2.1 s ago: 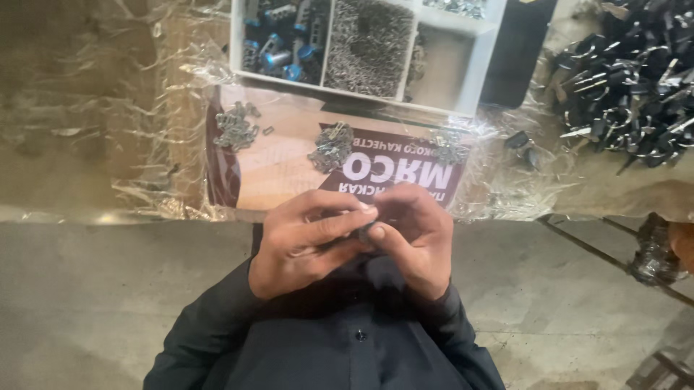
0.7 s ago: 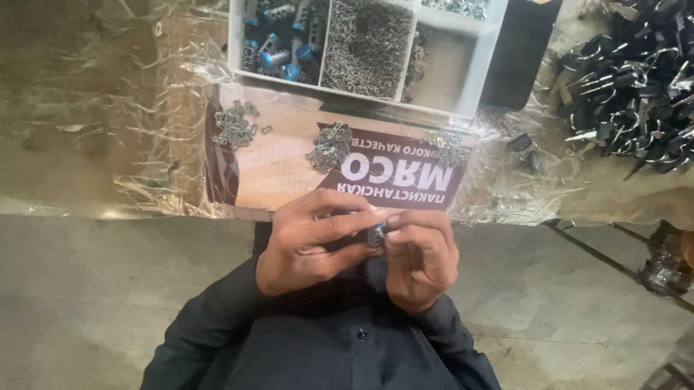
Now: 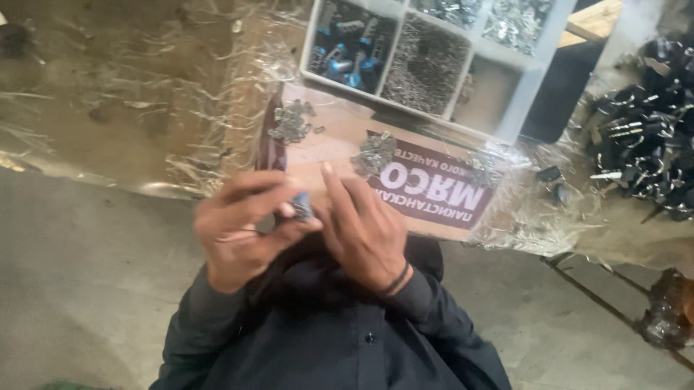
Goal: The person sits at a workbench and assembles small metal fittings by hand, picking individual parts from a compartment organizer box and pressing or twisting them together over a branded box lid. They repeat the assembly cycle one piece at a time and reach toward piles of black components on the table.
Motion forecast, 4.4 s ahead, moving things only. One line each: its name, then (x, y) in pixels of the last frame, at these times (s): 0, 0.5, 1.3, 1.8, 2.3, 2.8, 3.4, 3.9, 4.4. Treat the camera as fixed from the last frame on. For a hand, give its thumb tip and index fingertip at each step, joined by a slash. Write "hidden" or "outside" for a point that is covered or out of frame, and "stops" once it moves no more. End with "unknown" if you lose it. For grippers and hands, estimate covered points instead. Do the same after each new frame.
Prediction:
metal lock cylinder with blue end: (303, 206) (329, 219) (391, 240) (406, 245) (405, 239) (411, 228) (425, 239) (425, 232) (428, 231)
left hand: (312, 224)/(297, 188) (336, 236)/(327, 199) (384, 256)/(398, 222) (392, 252)/(411, 229) (403, 255)/(412, 221) (407, 243)/(418, 207) (418, 254)/(431, 217) (417, 248)/(432, 212) (415, 248)/(437, 216)
right hand: (318, 209)/(330, 168) (363, 238)/(357, 221) (408, 238)/(416, 242) (412, 251)/(422, 236) (434, 196)/(465, 172) (411, 229)/(443, 200) (418, 257)/(424, 248) (423, 246)/(437, 240) (423, 247)/(438, 233)

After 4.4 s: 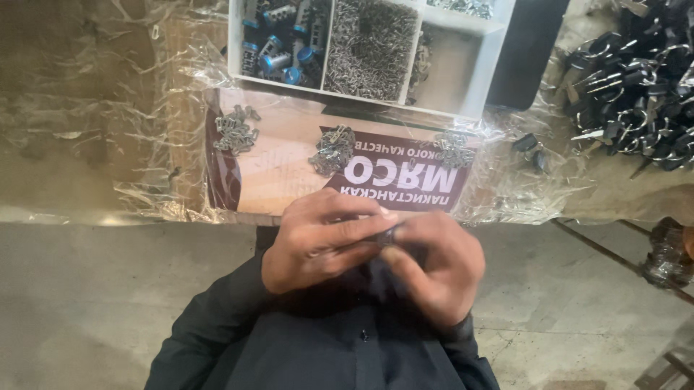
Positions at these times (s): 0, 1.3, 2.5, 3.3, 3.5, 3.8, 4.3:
metal lock cylinder with blue end: (387, 234) (357, 209) (404, 276) (394, 267) (392, 262) (412, 255) (412, 226)
black-headed keys on ring: (529, 149) (529, 149) (529, 149) (529, 149) (529, 149) (529, 149) (525, 178)
left hand: (379, 252)/(391, 220) (362, 226)/(356, 186) (398, 287)/(409, 259) (391, 283)/(400, 247) (390, 275)/(397, 242) (388, 266)/(414, 248) (400, 233)/(415, 215)
right hand: (390, 248)/(401, 234) (406, 239)/(418, 236) (414, 277)/(419, 265) (401, 274)/(405, 267) (401, 271)/(407, 254) (404, 259)/(414, 241) (531, 171)/(548, 164)

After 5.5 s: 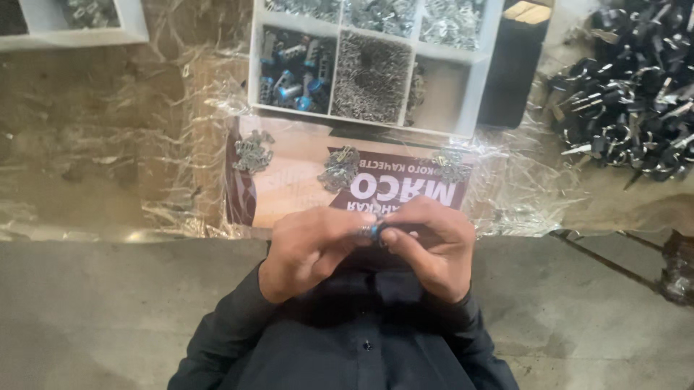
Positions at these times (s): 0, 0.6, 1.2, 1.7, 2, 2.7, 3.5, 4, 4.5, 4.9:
black-headed keys on ring: hidden hidden hidden hidden outside (642, 94) (527, 153) stops
left hand: (357, 240)/(360, 219) (314, 220)/(301, 199) (353, 220)/(343, 196) (370, 206)/(362, 177) (300, 102)/(308, 82) (324, 67)/(329, 46) (312, 71)/(318, 46) (313, 95)/(328, 72) (371, 211)/(374, 177) (379, 195)/(387, 164)
right hand: (388, 235)/(389, 221) (505, 135)/(541, 80) outside outside outside (530, 154)/(546, 147) (458, 195)/(454, 189) (431, 181)/(448, 165) (405, 169)/(411, 156) (395, 178)/(403, 170)

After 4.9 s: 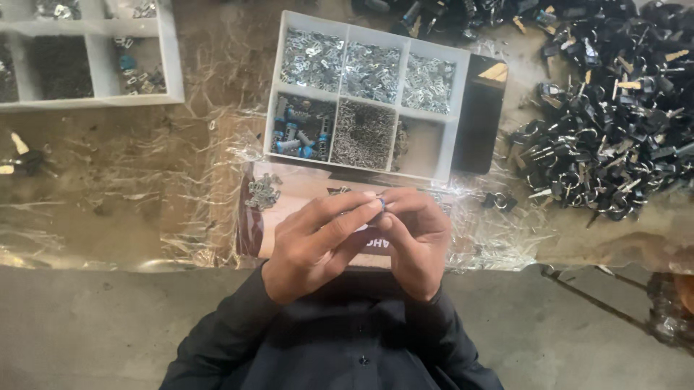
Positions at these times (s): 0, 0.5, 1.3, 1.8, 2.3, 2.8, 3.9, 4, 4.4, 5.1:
metal lock cylinder with blue end: (377, 211) (350, 128) (346, 115) (346, 117) (349, 119) (348, 121) (350, 117) (349, 116) (346, 117) (350, 124)
left hand: (368, 230)/(373, 205) (344, 145)/(343, 106) (349, 131)/(340, 94) (346, 128)/(343, 97) (348, 133)/(345, 100) (337, 136)/(344, 101) (348, 136)/(341, 97) (347, 136)/(340, 98) (348, 134)/(337, 95) (349, 134)/(347, 106)
right hand: (381, 218)/(388, 211) (360, 126)/(366, 115) (362, 121)/(363, 120) (358, 125)/(359, 117) (365, 120)/(364, 118) (357, 128)/(359, 122) (368, 115)/(370, 99) (367, 120)/(367, 102) (363, 130)/(366, 113) (361, 135)/(366, 120)

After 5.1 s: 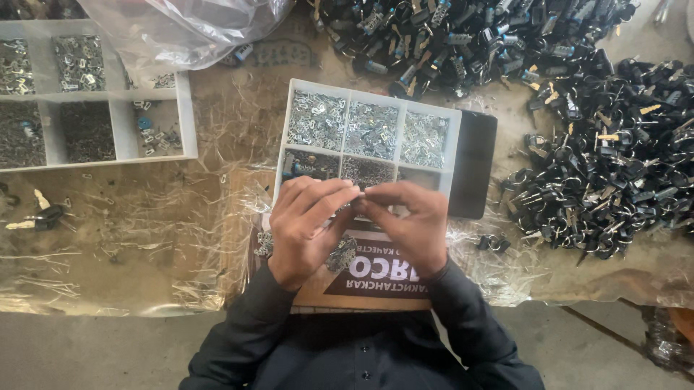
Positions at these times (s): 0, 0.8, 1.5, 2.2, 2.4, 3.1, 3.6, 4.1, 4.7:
right hand: (366, 203)/(370, 190) (368, 195)/(369, 185) (365, 207)/(364, 201) (382, 178)/(383, 169) (378, 186)/(383, 174) (370, 195)/(370, 189) (376, 193)/(370, 190) (362, 193)/(364, 188) (372, 181)/(374, 170)

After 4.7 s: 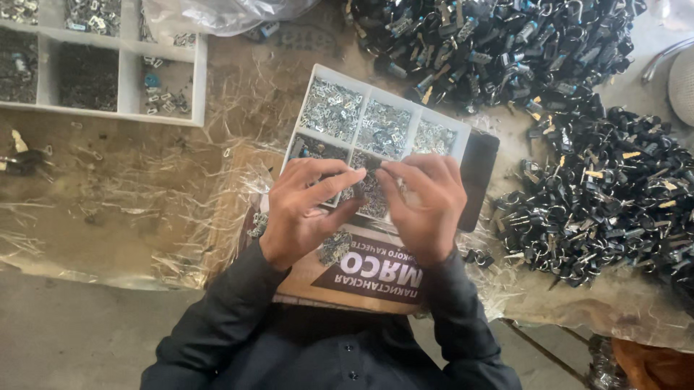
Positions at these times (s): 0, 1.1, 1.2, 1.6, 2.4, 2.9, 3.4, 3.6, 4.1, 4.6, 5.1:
metal lock cylinder with blue end: (359, 188) (360, 194) (359, 191) (358, 184) (360, 188) (358, 184) (361, 186) (361, 187) (361, 204) (289, 185) (313, 313)
left hand: (359, 203)/(359, 172) (353, 201)/(364, 175) (355, 198)/(364, 172) (356, 198)/(360, 166) (353, 196)/(364, 168) (356, 197)/(358, 166) (359, 200)/(361, 169) (359, 197)/(361, 168) (366, 213)/(365, 188) (318, 210)/(284, 175) (321, 330)/(307, 299)
right hand: (380, 176)/(385, 165) (365, 193)/(367, 184) (367, 191)/(369, 183) (379, 179)/(381, 170) (372, 193)/(381, 181) (372, 179)/(375, 166) (370, 198)/(371, 188) (372, 196)/(371, 186) (371, 211)/(381, 196) (382, 280)/(385, 269) (347, 320)/(362, 295)

